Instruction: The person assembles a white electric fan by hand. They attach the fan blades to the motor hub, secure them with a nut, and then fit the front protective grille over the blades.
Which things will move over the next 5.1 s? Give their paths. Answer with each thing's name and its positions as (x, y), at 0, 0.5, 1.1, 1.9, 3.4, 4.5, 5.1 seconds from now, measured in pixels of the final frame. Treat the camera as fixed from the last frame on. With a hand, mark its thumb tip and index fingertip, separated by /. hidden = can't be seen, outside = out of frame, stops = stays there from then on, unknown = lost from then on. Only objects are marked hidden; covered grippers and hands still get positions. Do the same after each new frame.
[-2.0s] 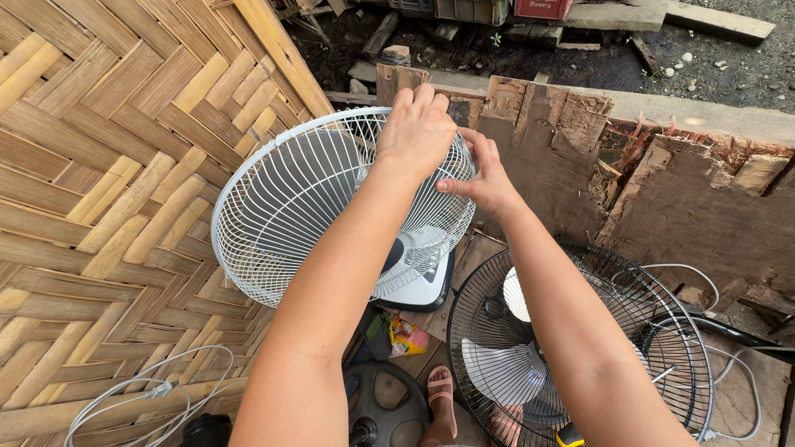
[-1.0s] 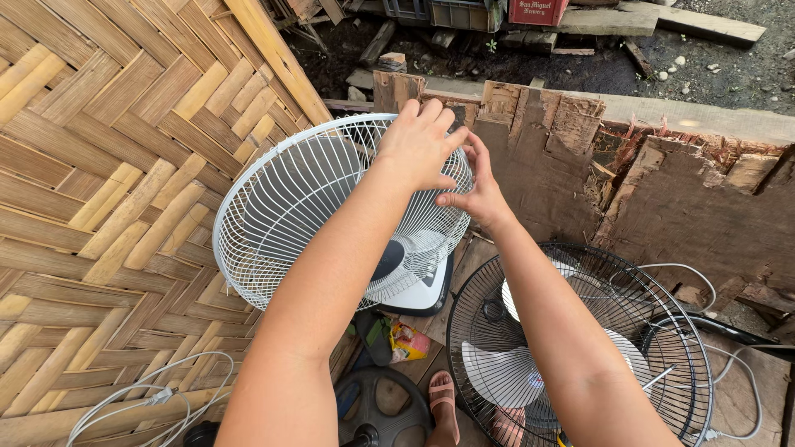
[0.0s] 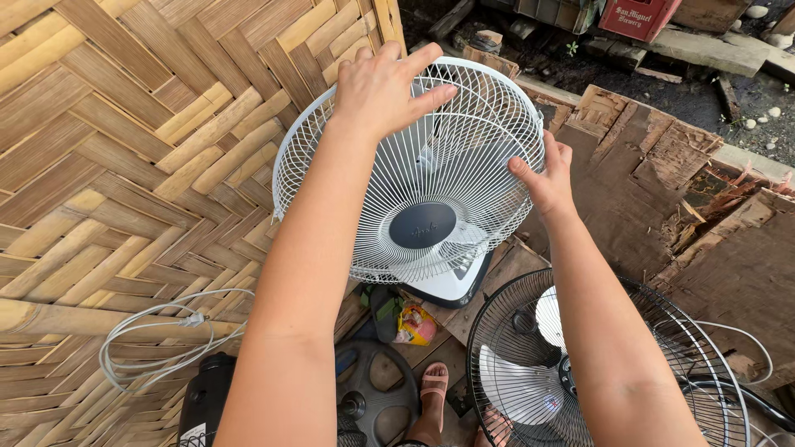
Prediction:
white electric fan with wire grille: (407, 174) (400, 167) (406, 179) (407, 181) (353, 210) (369, 196) (350, 205)
left hand: (452, 95)/(434, 50) (435, 78)/(420, 41) (450, 111)/(427, 65) (461, 114)/(431, 68) (268, 237)/(264, 228) (269, 221)/(284, 223) (266, 241)/(250, 225)
right hand: (511, 164)/(539, 131) (498, 150)/(524, 127) (495, 179)/(544, 117) (504, 175)/(544, 117) (301, 261)/(236, 205) (300, 258)/(242, 199) (297, 254)/(240, 193)

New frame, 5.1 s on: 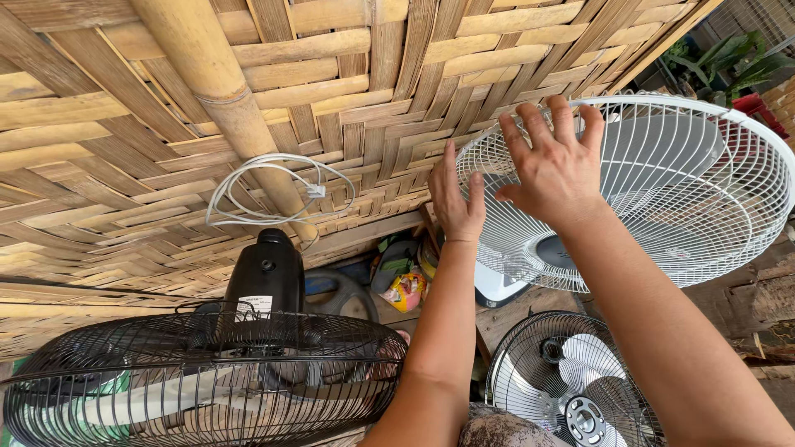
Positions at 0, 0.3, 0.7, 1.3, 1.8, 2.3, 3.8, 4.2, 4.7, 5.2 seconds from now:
white electric fan with wire grille: (621, 195) (627, 194) (631, 197) (595, 205) (582, 200) (576, 197) (547, 177) (554, 186) (619, 198) (617, 202)
left hand: (474, 171)/(455, 145) (479, 162)/(463, 142) (444, 184)/(452, 167) (452, 250)/(457, 243) (459, 240)/(472, 239) (453, 248)/(466, 242) (562, 288)/(533, 305) (671, 276)/(678, 267) (744, 174)/(769, 115) (760, 184)/(782, 120)
right hand: (500, 203)/(505, 114) (502, 203)/(507, 118) (523, 220)/(525, 171) (504, 329)/(527, 288) (529, 298)/(544, 278) (621, 301)/(569, 294) (576, 284)/(586, 286) (595, 297)/(591, 281) (610, 291)/(605, 277) (609, 300)/(597, 279)

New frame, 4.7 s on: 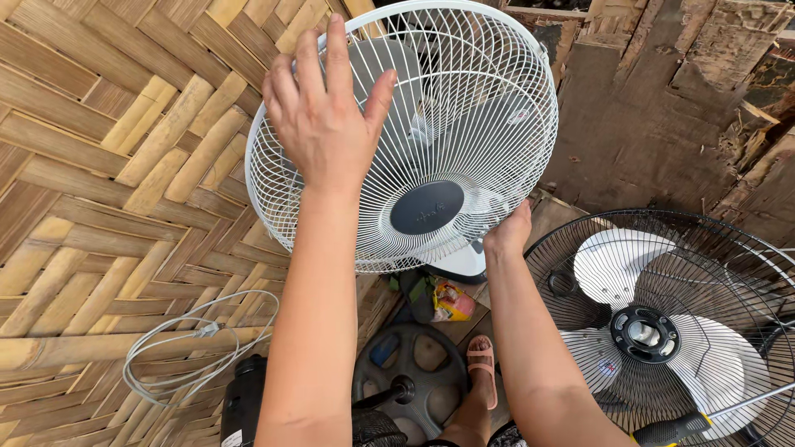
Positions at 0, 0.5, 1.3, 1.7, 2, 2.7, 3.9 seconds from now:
white electric fan with wire grille: (402, 139) (407, 142) (420, 128) (424, 131) (427, 128) (441, 123) (424, 146)
left hand: (392, 71)/(333, 20) (405, 70)/(340, 15) (272, 248)/(283, 230) (275, 233)/(299, 224) (281, 235)/(304, 229) (350, 259)/(372, 247) (376, 264)/(396, 242)
right hand: (523, 194)/(514, 183) (528, 203)/(511, 188) (439, 244)/(411, 254) (441, 249)/(388, 252) (446, 242)/(392, 250) (510, 216)/(508, 218) (556, 171)/(536, 174)

